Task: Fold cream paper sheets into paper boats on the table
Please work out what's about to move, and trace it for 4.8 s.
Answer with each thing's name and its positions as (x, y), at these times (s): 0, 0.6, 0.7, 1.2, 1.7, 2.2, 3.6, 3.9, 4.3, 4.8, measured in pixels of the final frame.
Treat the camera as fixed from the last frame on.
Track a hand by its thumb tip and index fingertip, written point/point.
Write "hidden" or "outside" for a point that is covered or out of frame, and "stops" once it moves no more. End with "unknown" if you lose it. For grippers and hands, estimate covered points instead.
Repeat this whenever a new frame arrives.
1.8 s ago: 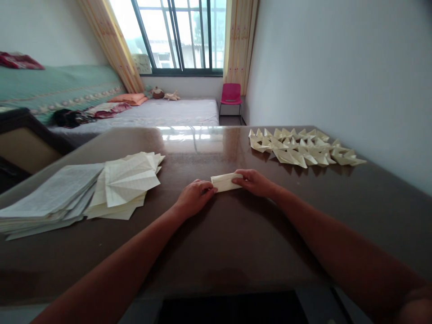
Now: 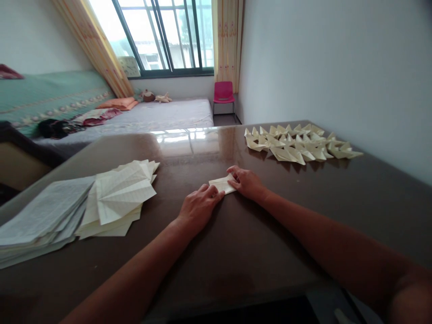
left hand: (216, 201)/(227, 194) (217, 202)/(224, 196) (215, 202)/(222, 196) (213, 199)/(209, 187) (219, 205)/(228, 201) (216, 202)/(225, 195) (218, 204)/(224, 204) (221, 206)/(230, 201) stops
right hand: (229, 181)/(228, 173) (240, 199)/(231, 189) (244, 199)/(236, 190) (234, 188)/(231, 163) (236, 190)/(219, 178) (232, 196)/(231, 197) (231, 188)/(236, 188) (230, 188)/(236, 188) (233, 188)/(232, 186) (248, 195)/(247, 198)

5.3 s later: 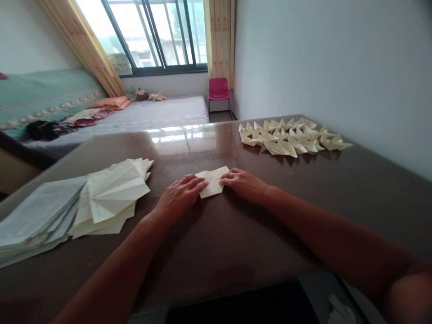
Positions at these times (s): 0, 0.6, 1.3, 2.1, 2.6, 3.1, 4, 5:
left hand: (201, 194)/(210, 185) (209, 193)/(210, 196) (209, 188)/(207, 192) (209, 187)/(207, 191) (210, 187)/(208, 190) (212, 194)/(220, 187) (213, 196)/(219, 189) (204, 189)/(213, 181)
right hand: (227, 186)/(219, 186) (225, 196)/(220, 196) (218, 192)/(222, 193) (228, 199)/(218, 190) (228, 197)/(216, 196) (228, 200)/(218, 198) (232, 189)/(222, 187) (222, 189)/(216, 186)

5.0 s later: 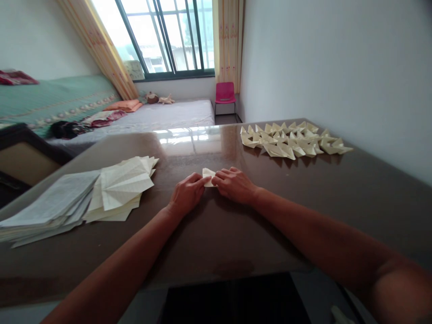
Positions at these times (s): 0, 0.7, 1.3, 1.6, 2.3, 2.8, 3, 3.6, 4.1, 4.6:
folded cream paper sheet: (210, 178) (214, 179) (221, 194) (218, 186) stops
left hand: (203, 186)/(211, 179) (212, 194)/(213, 187) (204, 184)/(214, 182) (212, 192)/(217, 186) (216, 198)/(218, 188) (215, 196)/(218, 193) (212, 189)/(214, 191) (210, 185)/(213, 181) (213, 194)/(220, 187) (208, 195)/(215, 189)
right hand: (219, 186)/(214, 184) (218, 191)/(218, 191) (223, 181)/(222, 183) (223, 175)/(224, 177) (230, 196)/(218, 183) (229, 186)/(222, 190) (229, 183)/(226, 186) (231, 179)/(229, 179) (231, 181)/(224, 179) (236, 194)/(233, 189)

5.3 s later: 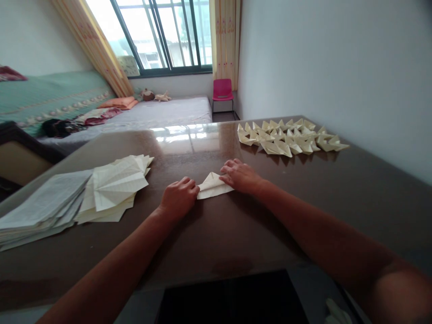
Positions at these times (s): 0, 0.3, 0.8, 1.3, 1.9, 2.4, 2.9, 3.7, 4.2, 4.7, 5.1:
folded cream paper sheet: (214, 186) (214, 186) (211, 192) (206, 169) (212, 182) stops
left hand: (194, 192)/(194, 197) (195, 190)/(196, 194) (209, 188)/(206, 184) (203, 179)/(195, 167) (204, 191)/(208, 192) (202, 181)/(202, 183) (203, 181)/(203, 182) (204, 193)/(215, 186) (197, 192)/(204, 189) (190, 190)/(195, 191) (198, 187)/(204, 183)
right hand: (223, 179)/(224, 175) (221, 184)/(222, 179) (214, 182)/(215, 170) (217, 176)/(216, 175) (226, 186)/(224, 188) (225, 179)/(225, 180) (225, 179)/(226, 178) (219, 189)/(214, 186) unknown

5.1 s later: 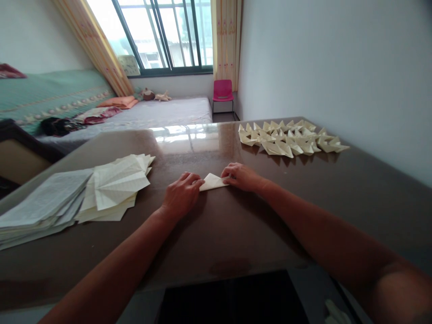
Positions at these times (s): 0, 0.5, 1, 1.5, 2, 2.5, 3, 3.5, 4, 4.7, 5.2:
folded cream paper sheet: (213, 183) (210, 197) (215, 195) (216, 197) (214, 198) (212, 198) (211, 199) (211, 203) (211, 206) (220, 185) (224, 190)
left hand: (199, 186)/(205, 183) (216, 195)/(216, 185) (216, 197)/(216, 197) (215, 198)/(216, 198) (216, 195)/(214, 197) (217, 194)/(216, 185) (221, 200)/(212, 189) (222, 202)/(211, 191) (220, 200)/(210, 194) (212, 188)/(215, 188) (224, 201)/(223, 194)
right hand: (224, 182)/(223, 180) (221, 184)/(220, 186) (225, 176)/(228, 180) (228, 187)/(228, 186) (232, 191)/(228, 191) (224, 186)/(226, 184) (226, 187)/(224, 186) (225, 190)/(222, 187) (223, 195)/(221, 192) (229, 189)/(226, 182) (225, 182)/(228, 181)

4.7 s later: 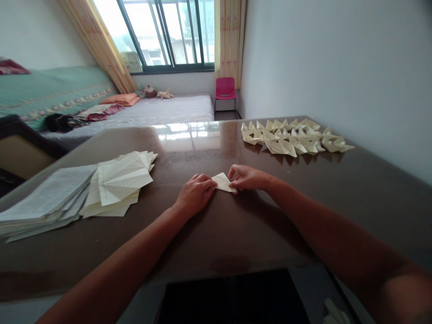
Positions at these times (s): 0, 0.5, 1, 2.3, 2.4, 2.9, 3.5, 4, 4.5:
folded cream paper sheet: (222, 183) (226, 188) (224, 190) (222, 194) (222, 195) (226, 196) (226, 194) (225, 195) (229, 194)
left hand: (214, 186)/(218, 186) (227, 199)/(225, 192) (221, 194)/(216, 172) (211, 182)/(214, 182) (211, 183)/(215, 184) (215, 183)/(217, 183) (217, 182)/(214, 175) (215, 180)/(209, 174) (215, 179)/(214, 182)
right hand: (232, 187)/(228, 181) (228, 180)/(231, 179) (225, 187)/(226, 181) (220, 180)/(217, 181) (219, 179)/(218, 181) (219, 181)/(219, 183) (223, 176)/(219, 176) (215, 186)/(216, 186) (216, 180)/(218, 184)

